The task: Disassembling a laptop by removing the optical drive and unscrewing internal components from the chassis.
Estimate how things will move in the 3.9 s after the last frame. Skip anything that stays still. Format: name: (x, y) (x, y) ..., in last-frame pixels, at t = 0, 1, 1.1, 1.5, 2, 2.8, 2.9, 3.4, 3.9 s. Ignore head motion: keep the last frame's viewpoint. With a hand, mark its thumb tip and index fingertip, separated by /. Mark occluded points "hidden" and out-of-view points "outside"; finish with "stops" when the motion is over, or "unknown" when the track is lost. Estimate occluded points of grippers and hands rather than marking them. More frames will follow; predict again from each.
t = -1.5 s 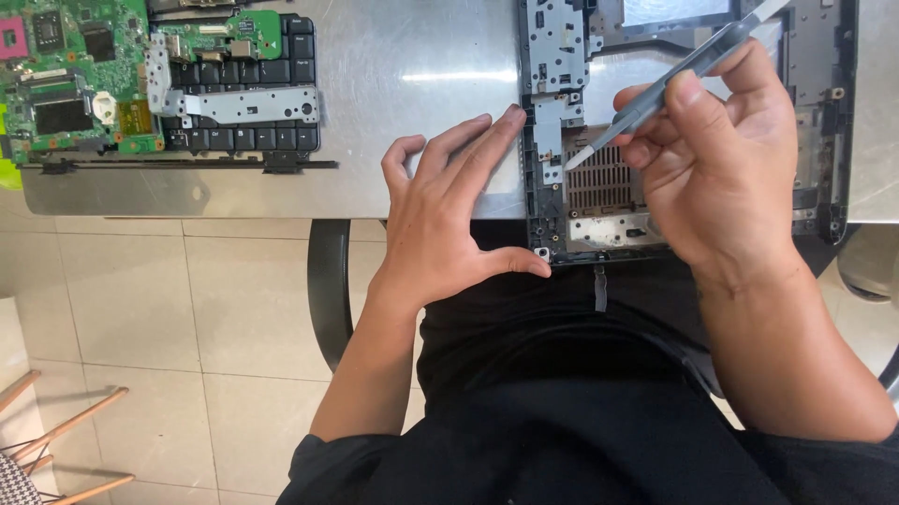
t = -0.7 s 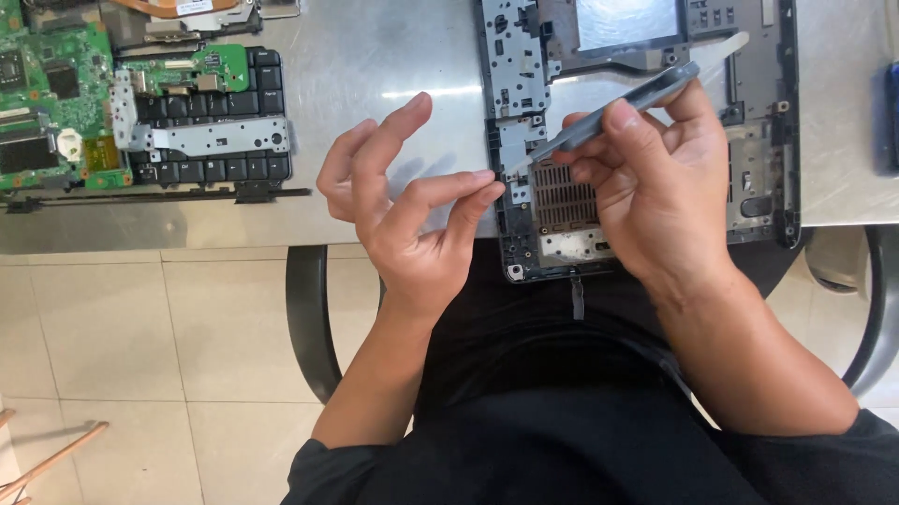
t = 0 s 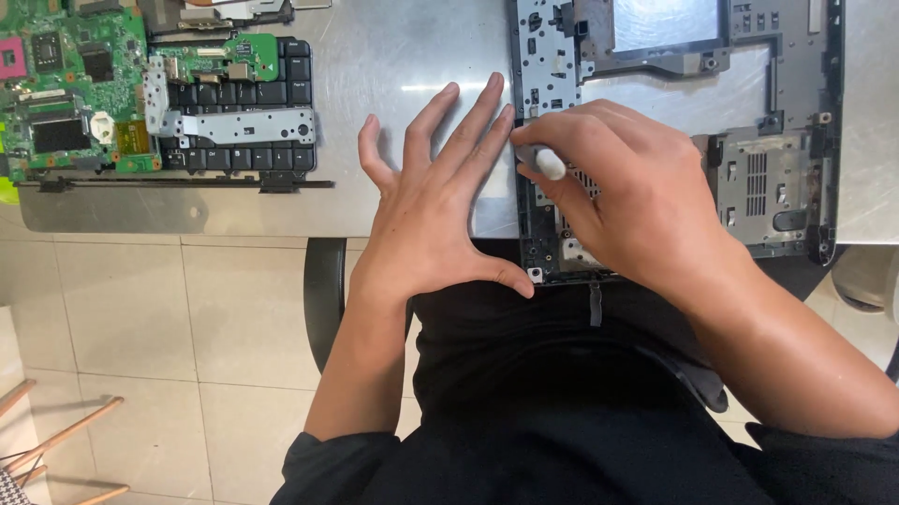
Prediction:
gray double-ended pry tool: (542, 161) (557, 108) (556, 113) outside outside (705, 177) (678, 178) (576, 189) (573, 180)
black laptop bottom chassis: (677, 98) (681, 70) (692, 70) (695, 67) (690, 82) (671, 149) stops
left hand: (546, 300)/(512, 108) (546, 300)/(512, 109) (548, 298)/(513, 109) (546, 297)/(520, 102) (541, 289)/(517, 100) (527, 248)/(489, 109) (507, 229)/(477, 112) (496, 227)/(484, 132) (569, 226)/(537, 109)
right hand: (534, 161)/(531, 129) (537, 143)/(545, 113) (540, 150)/(551, 120) outside outside (683, 204)/(682, 160) (657, 204)/(639, 169) (579, 214)/(551, 201) (551, 215)/(570, 199)

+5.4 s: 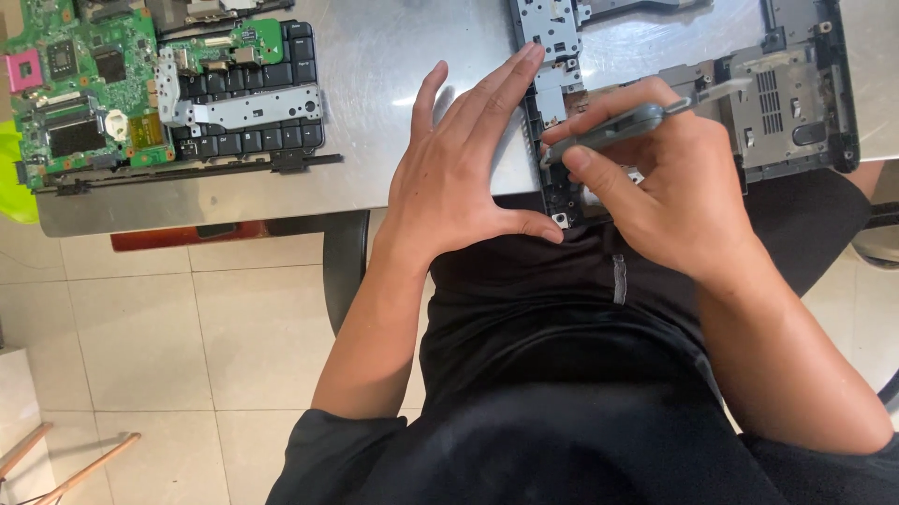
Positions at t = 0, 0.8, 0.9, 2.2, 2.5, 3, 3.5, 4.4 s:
gray double-ended pry tool: (625, 126) (632, 140) (636, 137) (632, 123) (627, 123) (615, 119) (656, 99) (637, 82)
black laptop bottom chassis: (681, 56) (684, 64) (684, 63) (688, 39) (687, 34) (686, 24) (683, 14) (666, 10)
left hand: (574, 249)/(532, 59) (570, 247)/(538, 63) (570, 247)/(538, 63) (566, 239)/(540, 66) (567, 239)/(541, 66) (568, 236)/(536, 66) (572, 242)/(521, 49) (573, 214)/(509, 36)
right hand: (571, 149)/(568, 134) (573, 164)/(579, 152) (573, 164)/(578, 156) (571, 144)/(578, 125) (567, 146)/(574, 126) (560, 146)/(559, 133) (585, 129)/(596, 106) (579, 115)/(590, 92)

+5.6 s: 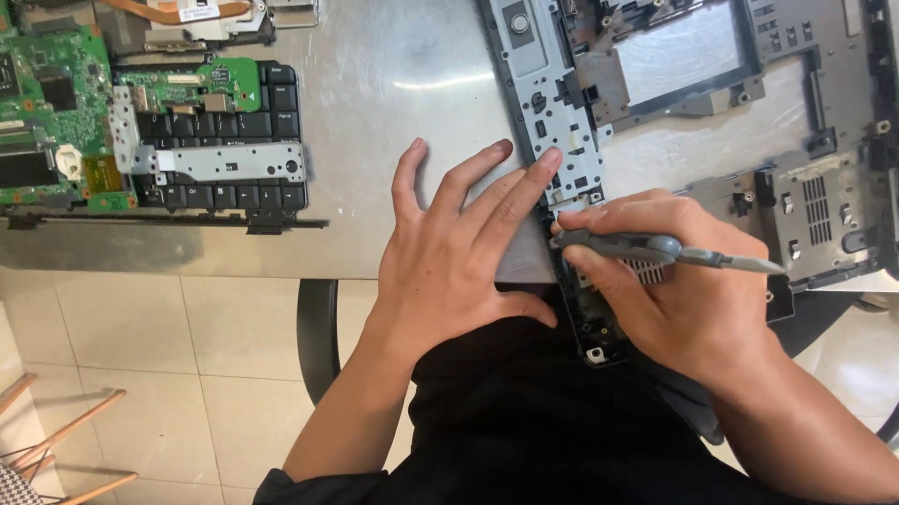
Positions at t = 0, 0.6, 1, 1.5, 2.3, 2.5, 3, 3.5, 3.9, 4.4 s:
gray double-ended pry tool: (646, 248) (630, 329) (644, 328) (631, 331) (677, 279) (658, 260) (604, 257) (603, 270) (636, 250) (623, 222)
black laptop bottom chassis: (709, 133) (725, 136) (717, 145) (715, 143) (689, 125) (687, 125) (692, 137) (705, 148) (713, 147) (715, 140)
left hand: (576, 321)/(548, 155) (617, 360)/(551, 226) (623, 357)/(540, 231) (618, 347)/(541, 238) (610, 369)/(546, 231) (606, 374)/(546, 234) (605, 382)/(526, 237) (610, 385)/(523, 234) (615, 385)/(530, 221) (615, 383)/(531, 225)
right hand: (574, 247)/(597, 214) (570, 297)/(597, 275) (585, 299)/(613, 284) (580, 306)/(602, 285) (602, 262)/(632, 247) (593, 266)/(609, 220) (544, 255)/(584, 235) (549, 276)/(584, 243) (575, 265)/(594, 224) (577, 232)/(578, 196)

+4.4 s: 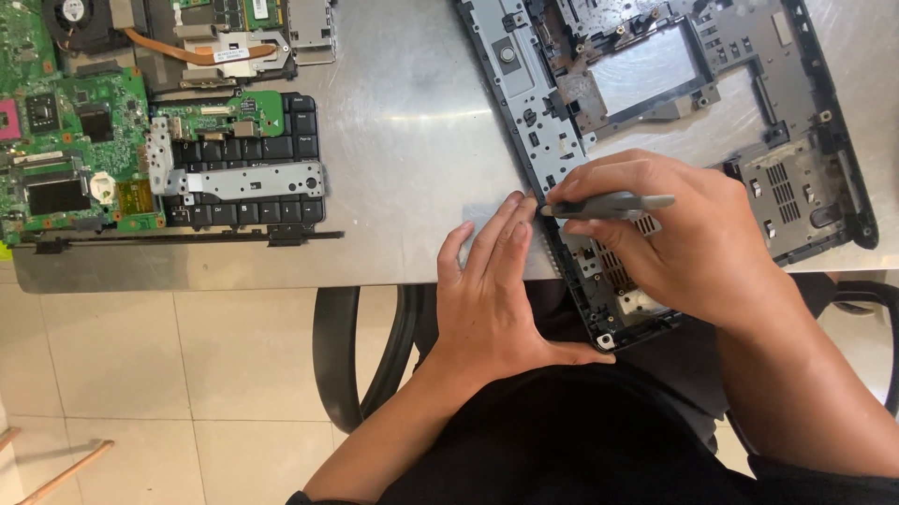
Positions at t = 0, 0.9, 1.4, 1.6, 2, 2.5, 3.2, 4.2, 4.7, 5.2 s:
gray double-ended pry tool: (607, 206) (570, 231) (722, 175) (676, 194) (608, 204) (584, 183) (627, 195) (557, 202) (727, 163) (668, 196)
black laptop bottom chassis: (674, 135) (673, 137) (680, 140) (679, 140) (679, 139) (675, 140) (676, 143) (681, 148) stops
right hand: (569, 220)/(567, 187) (554, 230)/(549, 196) (625, 195)/(654, 158) (608, 212)/(623, 172) (575, 219)/(567, 193) (564, 217)/(565, 181) (583, 218)/(578, 195) (553, 232)/(575, 204) (665, 184)/(705, 162) (605, 225)/(628, 198)

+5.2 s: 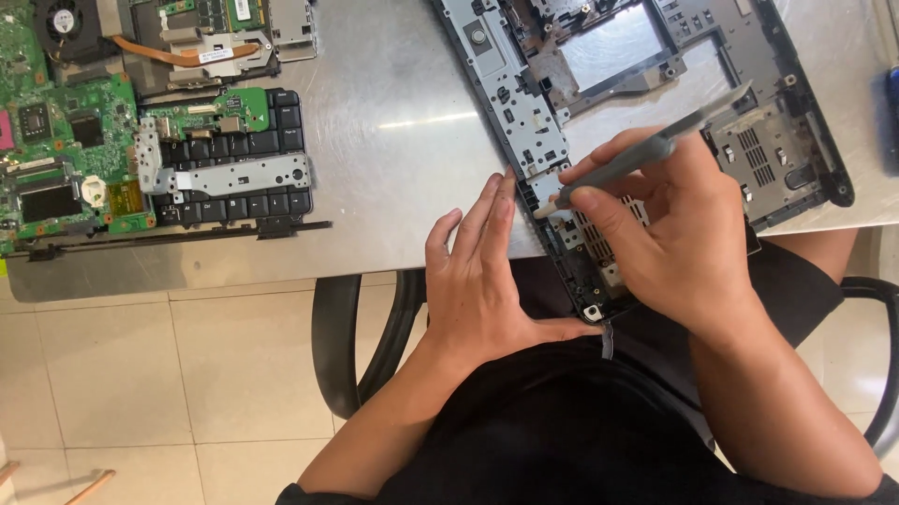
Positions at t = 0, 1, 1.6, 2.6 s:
gray double-ended pry tool: (635, 156) (591, 195) (607, 266) (629, 271)
right hand: (578, 190)/(598, 161) (562, 221)/(571, 195) (563, 269)/(580, 245) (574, 268)/(587, 260)

